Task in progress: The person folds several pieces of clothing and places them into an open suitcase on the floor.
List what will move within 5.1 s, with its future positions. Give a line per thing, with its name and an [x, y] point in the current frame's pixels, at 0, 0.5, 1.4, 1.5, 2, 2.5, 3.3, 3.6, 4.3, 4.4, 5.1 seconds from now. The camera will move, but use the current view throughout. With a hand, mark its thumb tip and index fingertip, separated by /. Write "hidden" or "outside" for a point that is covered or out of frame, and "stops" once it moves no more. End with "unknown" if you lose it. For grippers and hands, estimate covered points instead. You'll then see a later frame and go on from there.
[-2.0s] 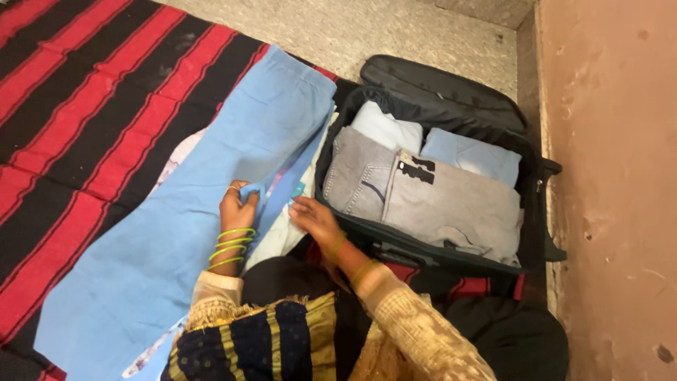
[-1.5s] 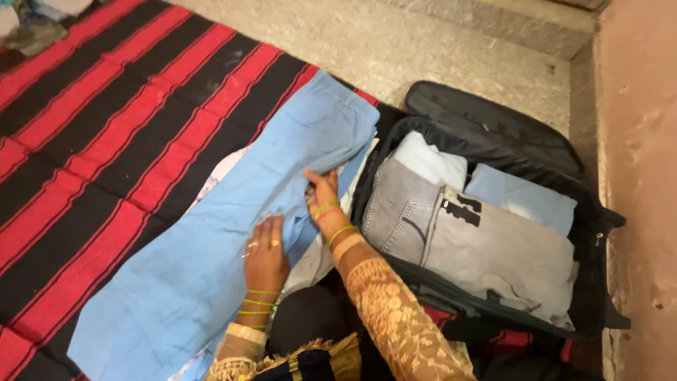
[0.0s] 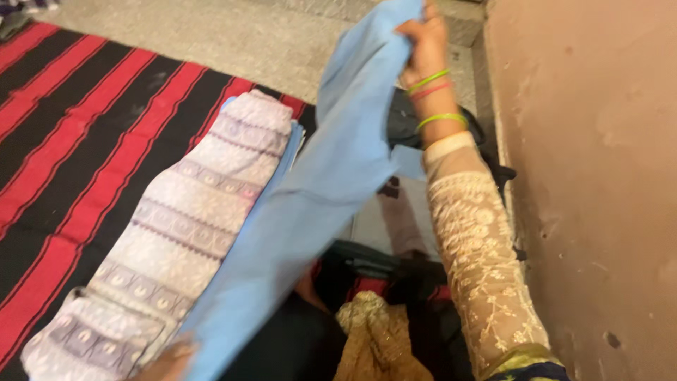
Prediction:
light blue pants: [312, 190] [398, 185] [408, 225] [418, 242] [427, 251] [438, 264] [423, 198] [422, 199] [423, 194] stops
left hand: [115, 367]/[110, 309] [417, 288]/[413, 257] [336, 263]/[332, 255] [347, 301]/[339, 289] [336, 343]/[357, 318] [363, 329]/[378, 331] [370, 252]/[359, 247] [367, 250]/[355, 249] [397, 257]/[400, 238] [383, 252]/[387, 232] [360, 249]/[385, 239]
right hand: [399, 28]/outside [517, 190]/[518, 186] [437, 295]/[441, 276] [459, 324]/[465, 294] [486, 372]/[481, 341] [497, 358]/[500, 350] [465, 283]/[468, 279] [467, 274]/[474, 272] [421, 258]/[425, 240] [444, 257]/[445, 243] [469, 269]/[448, 245]

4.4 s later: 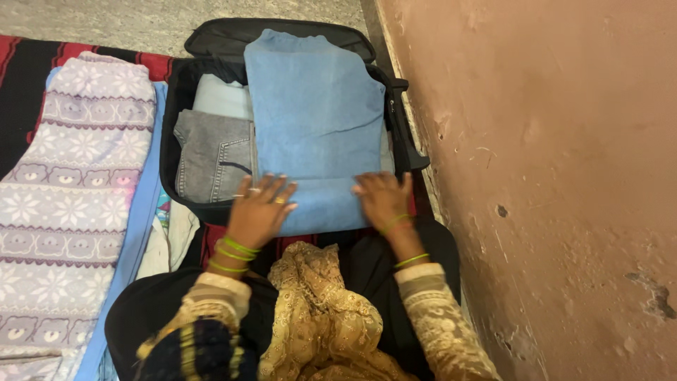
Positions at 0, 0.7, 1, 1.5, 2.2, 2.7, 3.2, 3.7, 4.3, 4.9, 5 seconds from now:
light blue pants: [317, 132] [318, 131] [316, 130] [310, 179] [306, 136] [304, 136] [301, 131] [306, 132] [305, 131] [304, 120] [304, 118]
left hand: [291, 203]/[290, 182] [267, 207]/[289, 190] [257, 194]/[283, 179] [245, 259]/[269, 248] [259, 184]/[251, 188] [260, 191]/[244, 170] [237, 182]/[238, 164] [264, 181]/[258, 159] [250, 217]/[271, 178] [234, 186]/[264, 162] [234, 177]/[266, 156]
right hand: [355, 191]/[355, 178] [383, 196]/[357, 178] [372, 196]/[366, 178] [380, 251]/[371, 243] [374, 179]/[370, 189] [364, 193]/[373, 165] [373, 178]/[375, 166] [347, 182]/[355, 168] [368, 213]/[360, 177] [372, 185]/[364, 167] [372, 183]/[365, 166]

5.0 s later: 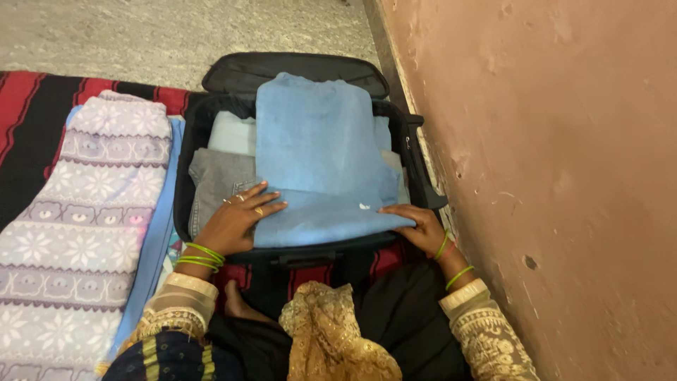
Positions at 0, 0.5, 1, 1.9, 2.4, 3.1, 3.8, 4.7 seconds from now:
light blue pants: [322, 164] [322, 166] [320, 174] [313, 140] [311, 144] [310, 148] [313, 138] [320, 228]
left hand: [250, 225]/[284, 204] [279, 207]/[289, 191] [273, 225]/[278, 204] [264, 173]/[250, 161] [246, 182]/[237, 167] [268, 172]/[261, 145] [274, 193]/[288, 167] [247, 304]/[274, 280]
right hand: [392, 228]/[384, 211] [392, 232]/[381, 203] [392, 219]/[375, 206] [378, 170]/[381, 142] [386, 168]/[392, 148] [351, 173]/[361, 148] [357, 187]/[344, 165] [389, 296]/[367, 268]

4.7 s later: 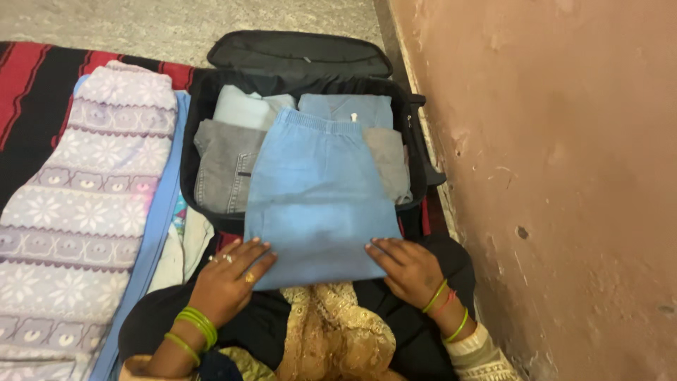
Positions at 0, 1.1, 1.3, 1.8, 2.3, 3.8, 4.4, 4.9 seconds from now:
light blue pants: [319, 203] [320, 204] [320, 205] [319, 175] [321, 170] [316, 158] [283, 179] [301, 245]
left hand: [248, 276]/[274, 252] [233, 237]/[271, 210] [238, 238]/[270, 224] [264, 183]/[264, 173] [267, 163]/[255, 151] [213, 168]/[215, 161] [256, 188]/[289, 172] [273, 217]/[305, 199]
right hand: [386, 270]/[366, 243] [388, 245]/[376, 229] [390, 240]/[377, 224] [380, 182]/[376, 175] [370, 186]/[375, 177] [323, 196]/[292, 162] [284, 231]/[252, 191] [344, 250]/[352, 191]

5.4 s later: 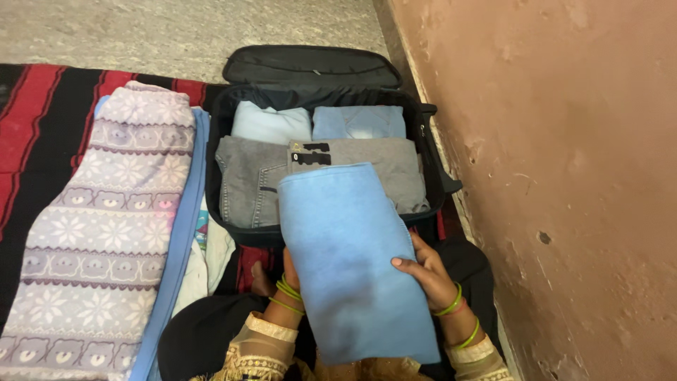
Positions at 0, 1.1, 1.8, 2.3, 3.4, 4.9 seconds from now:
light blue pants: [354, 265] [323, 234] [324, 238] [325, 226] [341, 253] [289, 121]
left hand: [291, 218]/[329, 207] [279, 220]/[270, 207] [280, 233]/[269, 214] [287, 214]/[266, 186] [274, 249]/[283, 249] [241, 135]/[227, 133]
right hand: [394, 263]/[387, 239] [380, 171]/[378, 153] [293, 228]/[295, 211] [338, 184]/[354, 164] [409, 232]/[392, 225] [326, 135]/[337, 110]

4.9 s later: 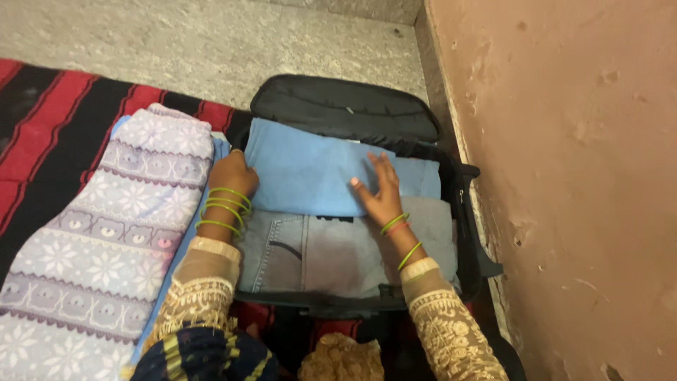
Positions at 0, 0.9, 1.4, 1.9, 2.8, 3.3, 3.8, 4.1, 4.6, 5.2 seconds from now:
light blue pants: [314, 173] [317, 171] [312, 180] [307, 205] stops
lilac patterned pajama pants: [111, 241] [111, 241] [111, 241] [111, 241] [99, 292] [104, 302] [110, 314] [114, 314] [104, 305] [301, 195]
left hand: [255, 168]/[240, 163] [297, 168]/[273, 137] [295, 185]/[271, 159] [176, 204]/[172, 194] [168, 256]/[161, 241] [163, 250]/[157, 230] outside outside outside outside/[400, 323]
right hand: [354, 184]/[372, 155] [301, 192]/[313, 159] [314, 199]/[331, 169] [312, 319]/[316, 274] [316, 349]/[320, 297] [184, 228]/[191, 222] [147, 193]/[179, 163] [147, 201]/[174, 151] [156, 172]/[173, 110] [485, 68]/[488, 55]

